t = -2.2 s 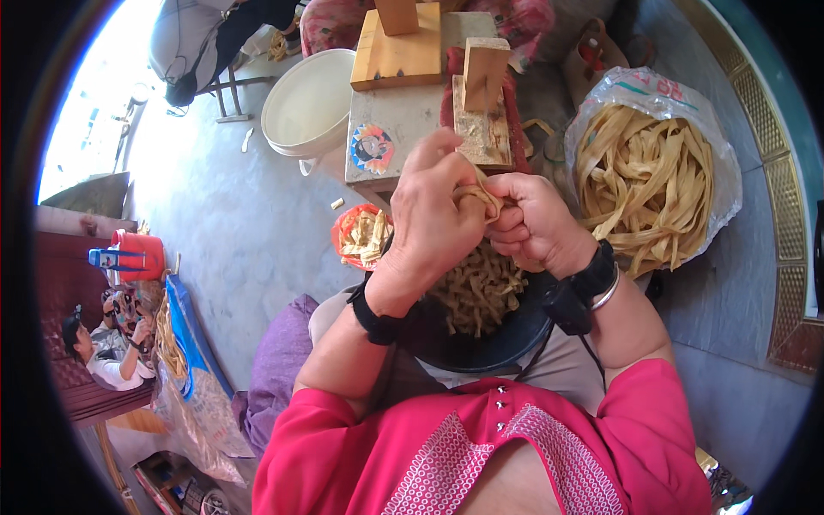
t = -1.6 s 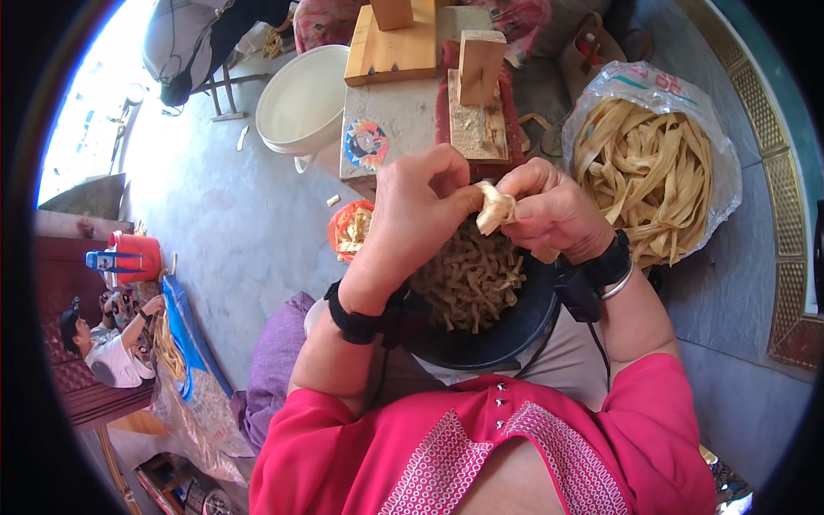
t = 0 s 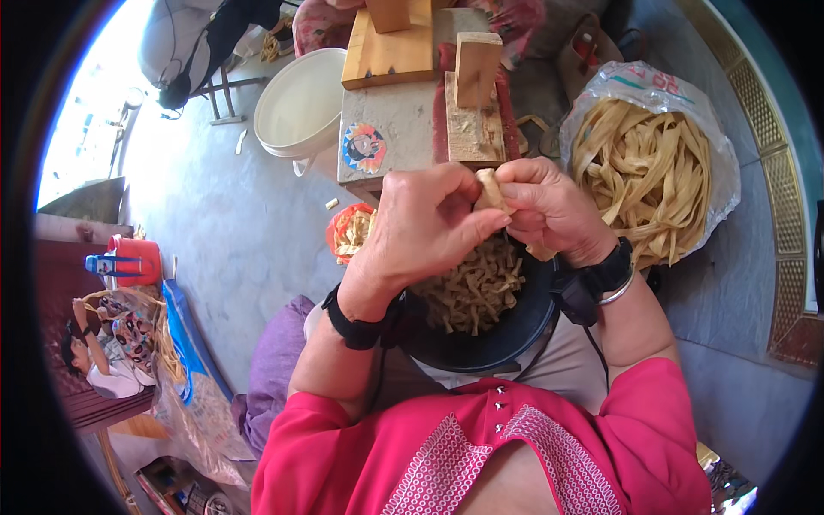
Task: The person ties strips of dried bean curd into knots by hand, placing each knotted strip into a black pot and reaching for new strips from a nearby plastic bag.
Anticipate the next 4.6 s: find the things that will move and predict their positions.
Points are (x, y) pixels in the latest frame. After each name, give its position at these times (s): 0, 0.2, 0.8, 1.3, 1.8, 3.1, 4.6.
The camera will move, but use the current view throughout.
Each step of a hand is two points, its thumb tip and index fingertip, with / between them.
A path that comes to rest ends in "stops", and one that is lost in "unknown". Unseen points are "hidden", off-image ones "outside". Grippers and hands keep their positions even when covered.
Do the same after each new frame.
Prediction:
dried bean curd strip: (491, 192) (489, 190) (489, 189) (476, 114) (490, 156) (440, 199) (479, 193)
left hand: (486, 206)/(467, 200) (488, 205)/(468, 220) (481, 199)/(467, 182) (459, 123)/(447, 121) (487, 179)/(477, 165) (353, 125)/(399, 140) (447, 184)/(443, 182)
right hand: (504, 181)/(496, 188) (504, 179)/(493, 190) (515, 183)/(515, 191) (498, 112)/(501, 117) (483, 161)/(484, 181) (456, 193)/(452, 216) (506, 193)/(488, 194)

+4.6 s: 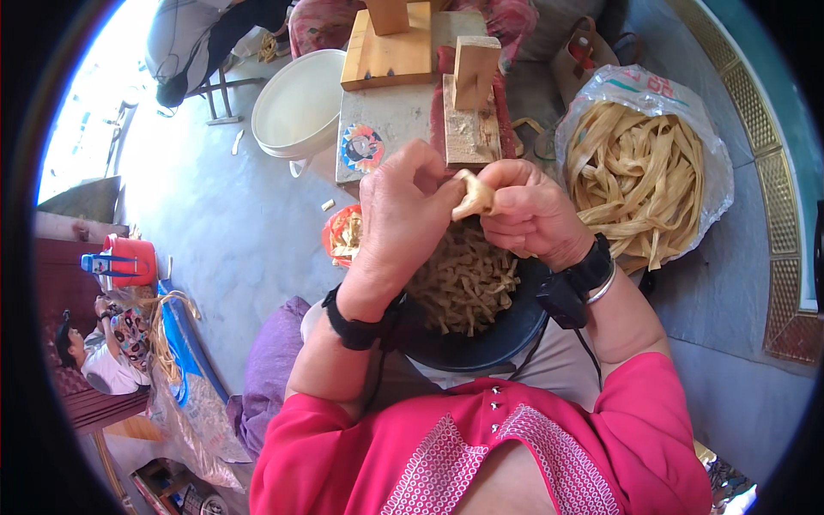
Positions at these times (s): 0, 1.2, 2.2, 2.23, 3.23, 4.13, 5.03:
dried bean curd strip: (474, 194) (487, 146) (412, 185) (416, 181) (470, 203) (484, 187) (484, 141)
left hand: (443, 186)/(438, 183) (460, 156)/(451, 152) (315, 143)/(351, 141) (332, 154)/(370, 144) (450, 197)/(452, 200) (442, 186)/(435, 215) (450, 147)/(439, 141)
right hand: (500, 194)/(483, 195) (506, 139)/(510, 148) (450, 202)/(434, 212) (457, 202)/(434, 208) (475, 203)/(469, 198) (525, 181)/(523, 189) (504, 130)/(507, 135)

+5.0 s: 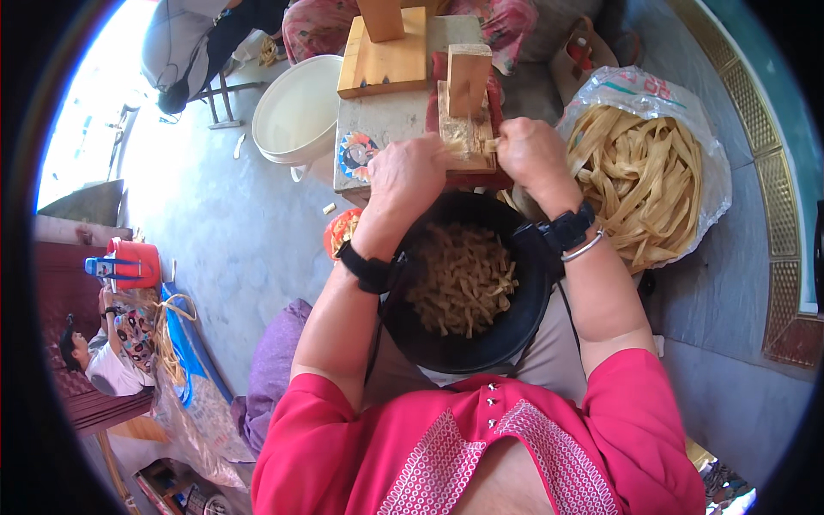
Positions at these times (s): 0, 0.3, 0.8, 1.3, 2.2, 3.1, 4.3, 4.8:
dried bean curd strip: (479, 147) (457, 157) (409, 192) (463, 203) (476, 176) (487, 191) (484, 134) (437, 191)
left hand: (445, 153)/(435, 147) (458, 160)/(472, 167) (304, 165)/(360, 148) (446, 193)/(446, 184) (470, 193)/(458, 181) (436, 176)/(421, 229) (448, 144)/(437, 138) (361, 132)/(401, 135)
right hand: (499, 135)/(502, 140) (454, 168)/(441, 180) (452, 208)/(428, 215) (476, 176)/(485, 209) (498, 174)/(483, 173) (519, 173)/(526, 194) (493, 124)/(504, 130) (441, 180)/(438, 211)

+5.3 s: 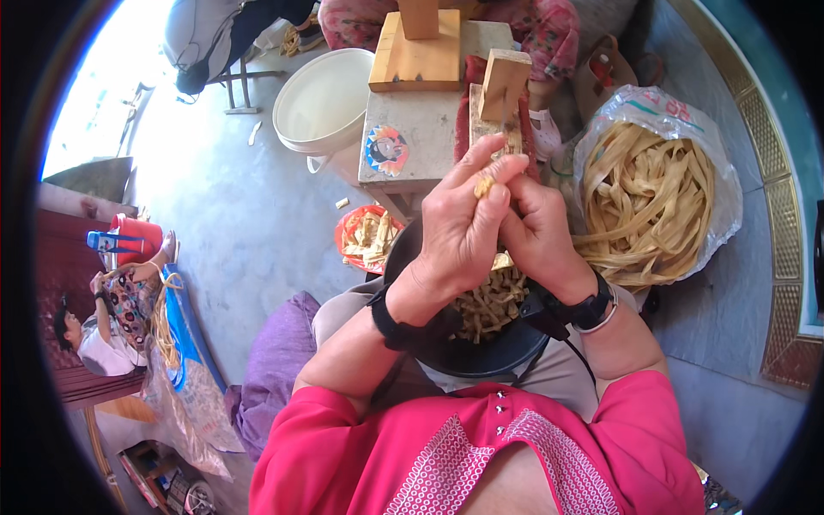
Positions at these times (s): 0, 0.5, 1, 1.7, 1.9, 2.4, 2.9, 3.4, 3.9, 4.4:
dried bean curd strip: (484, 188) (514, 295) (502, 205) (512, 194) (516, 202) (506, 147) (541, 210) (481, 185) (472, 193) (497, 176)
left hand: (503, 192)/(514, 158) (476, 200)/(485, 196) (477, 185)/(471, 181) (482, 191)/(463, 230) (491, 195)/(471, 189) (481, 154)/(473, 154) (492, 197)/(466, 201) (447, 139)/(486, 148) (447, 165)/(449, 140) (489, 200)/(496, 176)
right hand: (487, 195)/(478, 186) (503, 206)/(513, 228) (516, 196)/(502, 203) (547, 193)/(545, 201) (531, 198)/(531, 206) (523, 145)/(525, 158) (525, 140)/(530, 147) (488, 178)/(479, 205) (488, 190)/(464, 206) (496, 187)/(485, 199)

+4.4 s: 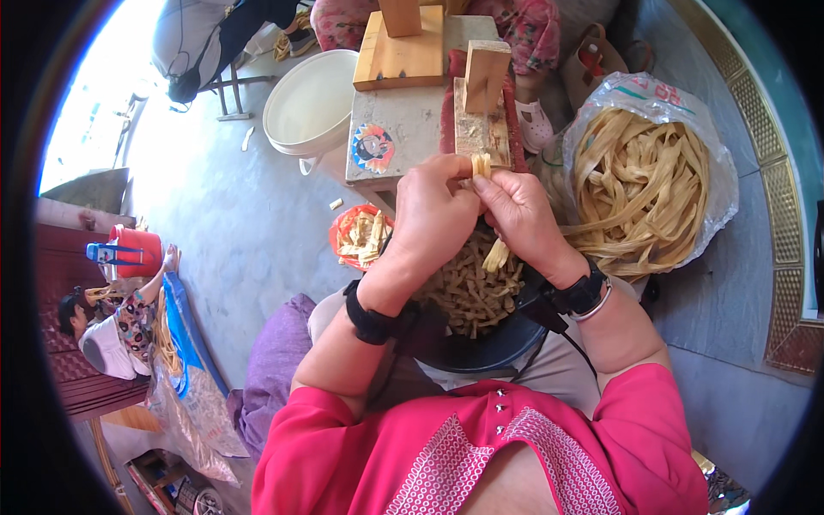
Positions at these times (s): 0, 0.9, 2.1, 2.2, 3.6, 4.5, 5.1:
dried bean curd strip: (482, 167) (491, 200) (492, 204) (523, 256) (576, 104) (505, 319) (473, 202)
left hand: (474, 193)/(482, 167) (466, 185)/(463, 181) (486, 215)/(477, 193) (485, 216)/(477, 197) (522, 257)/(511, 261) (398, 132)/(427, 166) (483, 193)/(489, 162)
right hand: (480, 178)/(472, 192) (514, 193)/(497, 200) (495, 201)/(504, 213) (491, 200)/(501, 211) (563, 126)/(534, 153) (451, 211)/(451, 258) (475, 202)/(465, 193)

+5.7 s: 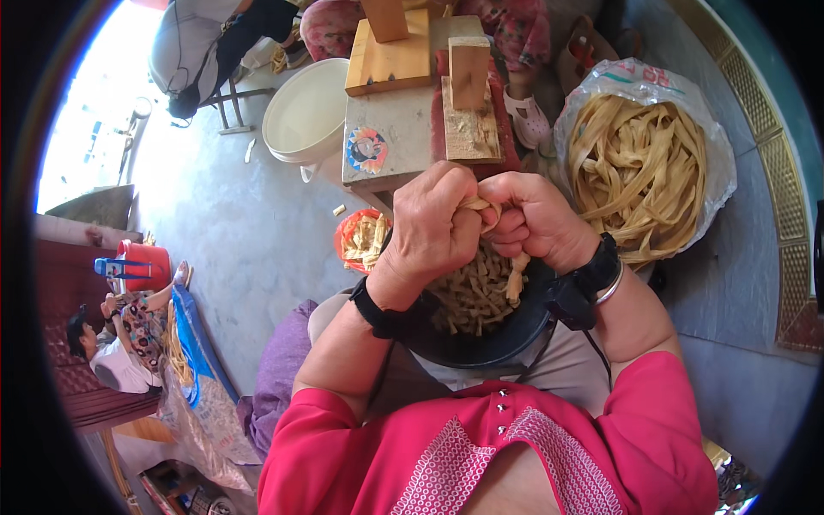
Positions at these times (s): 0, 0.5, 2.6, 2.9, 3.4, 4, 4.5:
dried bean curd strip: (482, 209) (476, 199) (469, 106) (474, 115) (482, 109) (471, 108) (508, 112)
left hand: (455, 198)/(467, 193) (462, 191)/(460, 186) (455, 114)/(449, 106) (455, 118)/(444, 110) (461, 130)/(451, 116) (454, 117)/(445, 106) (430, 131)/(452, 150)
right hand: (486, 185)/(495, 212) (492, 193)/(480, 195) (491, 101)/(492, 102) (495, 116)/(502, 118) (494, 96)/(489, 95) (492, 98)/(492, 102) (517, 105)/(518, 112)

